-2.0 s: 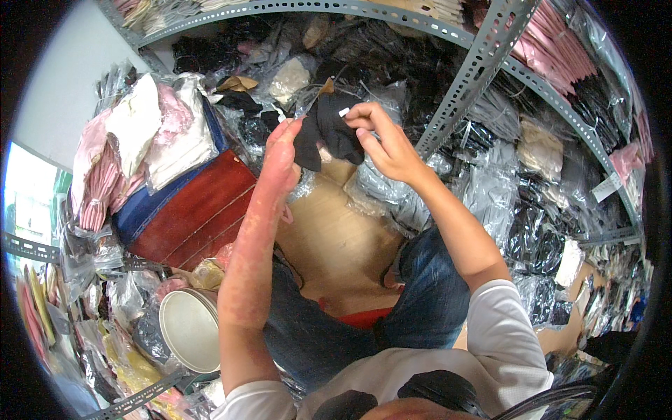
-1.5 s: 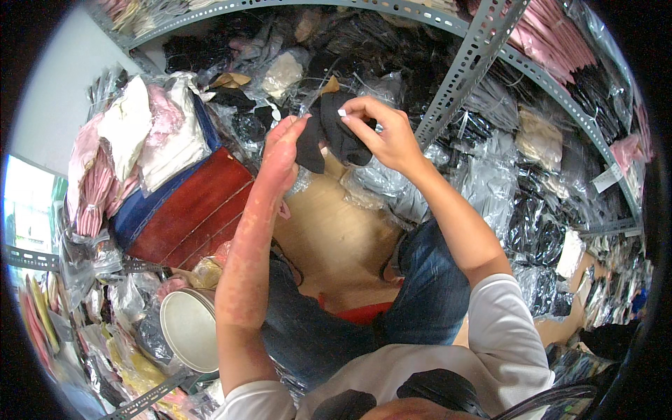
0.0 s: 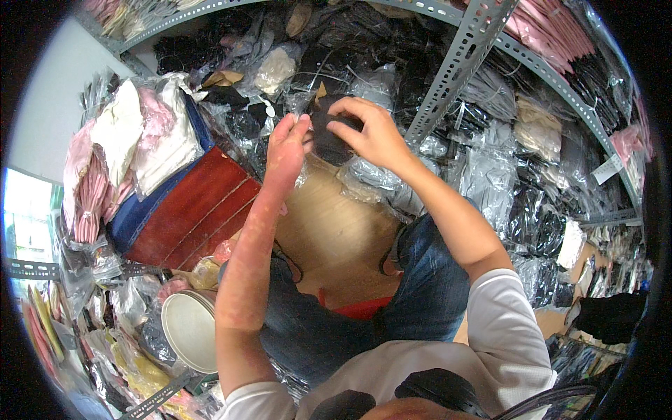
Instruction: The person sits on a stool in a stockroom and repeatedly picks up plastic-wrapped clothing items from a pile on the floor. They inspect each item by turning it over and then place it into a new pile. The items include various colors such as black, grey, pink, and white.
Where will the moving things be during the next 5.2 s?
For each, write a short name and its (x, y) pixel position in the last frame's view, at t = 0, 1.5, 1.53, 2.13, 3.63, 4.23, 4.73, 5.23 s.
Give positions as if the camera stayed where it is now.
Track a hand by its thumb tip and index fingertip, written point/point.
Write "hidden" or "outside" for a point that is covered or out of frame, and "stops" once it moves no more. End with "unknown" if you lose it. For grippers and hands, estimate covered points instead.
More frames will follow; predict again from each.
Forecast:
black fabric garments: (332, 130) (319, 129) (319, 129) (317, 137) (310, 136) (309, 115) (259, 101) (260, 98)
clear plastic bag: (313, 131) (298, 141) (298, 140) (305, 142) (310, 144) (305, 117) (269, 98) (260, 96)
left hand: (305, 115)/(311, 124) (262, 110)/(272, 122) (262, 109)/(272, 122) (275, 106)/(280, 117) (232, 97)/(286, 98) (264, 103)/(272, 99) (197, 113)/(201, 106) (201, 111)/(207, 97)
right hand: (335, 125)/(337, 112) (345, 122)/(345, 104) (344, 123)/(346, 106) (337, 129)/(360, 121) (348, 94)/(345, 109) (350, 95)/(350, 106) (345, 101)/(344, 103) (343, 106)/(336, 115)

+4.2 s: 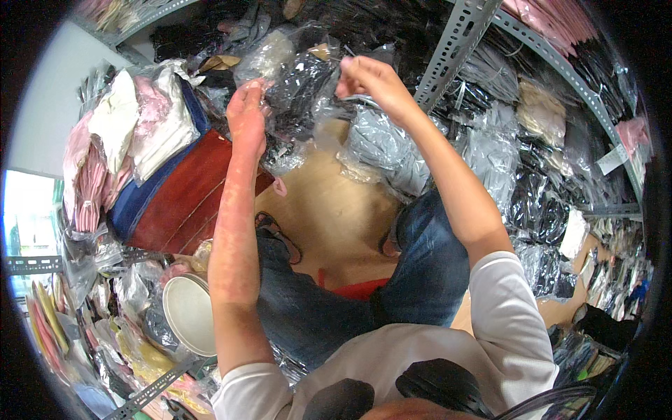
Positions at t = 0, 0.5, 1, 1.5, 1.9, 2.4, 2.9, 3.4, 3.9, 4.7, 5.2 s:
black fabric garments: (300, 94) (250, 82) (252, 80) (258, 102) (262, 125) (318, 140) (338, 132) (317, 112) (343, 126) (346, 120) (335, 115)
clear plastic bag: (297, 97) (261, 79) (252, 78) (246, 92) (255, 100) (305, 103) (319, 96) (307, 88) (320, 94) stops
left hand: (256, 85)/(264, 80) (190, 98)/(194, 91) (194, 96)/(200, 82) (185, 87)/(193, 74) (208, 84)/(218, 69) (237, 81)/(241, 70) (270, 98)/(257, 84) (252, 94)/(234, 67) (257, 95)/(250, 92) (247, 95)/(253, 85) (262, 97)/(256, 92)
right hand: (341, 72)/(342, 84) (337, 79)/(337, 81) (336, 84)/(330, 94) (307, 138)/(332, 105) (310, 98)/(325, 52) (343, 63)/(335, 68) (347, 60)/(336, 69) (348, 63)/(358, 64) (357, 52)/(358, 51) (382, 47)/(377, 53) (359, 59)/(356, 57)

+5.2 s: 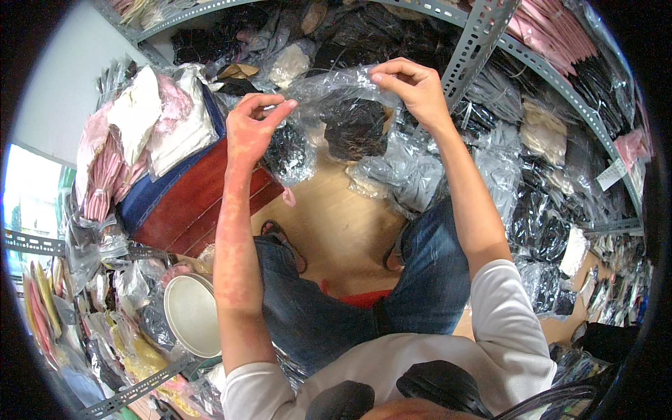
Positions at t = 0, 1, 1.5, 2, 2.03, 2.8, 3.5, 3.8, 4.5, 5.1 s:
black fabric garments: (354, 128) (344, 169) (357, 123) (346, 165) (343, 166) (327, 145) (345, 153) (324, 133) (358, 128) (426, 102)
clear plastic bag: (344, 108) (338, 148) (347, 114) (338, 149) (337, 149) (327, 127) (343, 140) (325, 126) (347, 99) (423, 66)
left hand: (286, 105)/(281, 100) (331, 134)/(328, 126) (299, 136)/(297, 123) (325, 139)/(325, 129) (322, 138)/(323, 130) (292, 113)/(294, 104) (305, 117)/(302, 110) (287, 107)/(282, 103) (332, 141)/(324, 119) (398, 126)/(393, 103)
right hand: (379, 77)/(376, 75) (359, 112)/(349, 90) (380, 82)/(379, 60) (348, 117)/(341, 97) (349, 114)/(341, 95) (380, 103)/(372, 79) (372, 115)/(370, 109) (372, 105)/(371, 101) (392, 58)/(386, 59) (471, 121)/(470, 93)

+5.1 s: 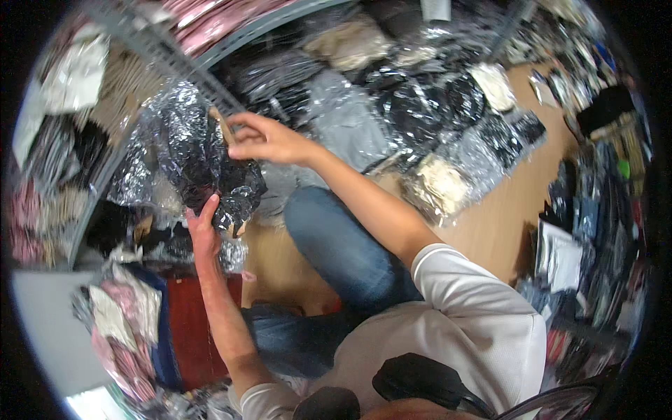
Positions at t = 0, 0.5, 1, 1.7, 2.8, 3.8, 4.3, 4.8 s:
black fabric garments: (210, 168) (370, 141) (397, 161) (411, 170) (441, 181) (508, 136) stops
clear plastic bag: (184, 152) (366, 105) (400, 137) (416, 144) (461, 161) (512, 137) (512, 145) (512, 145)
left hand: (217, 197)/(205, 183) (352, 152)/(342, 137) (379, 172)/(370, 164) (390, 182)/(380, 172) (396, 188)/(388, 174) (389, 143)/(388, 141) (390, 138)/(389, 135) (214, 170)/(219, 166)
right hand: (233, 151)/(226, 124) (376, 150)/(379, 128) (402, 175)/(402, 157) (410, 172)/(410, 156) (465, 171)/(462, 159) (509, 144)/(502, 146) (502, 152)/(495, 151) (363, 95)/(351, 99)

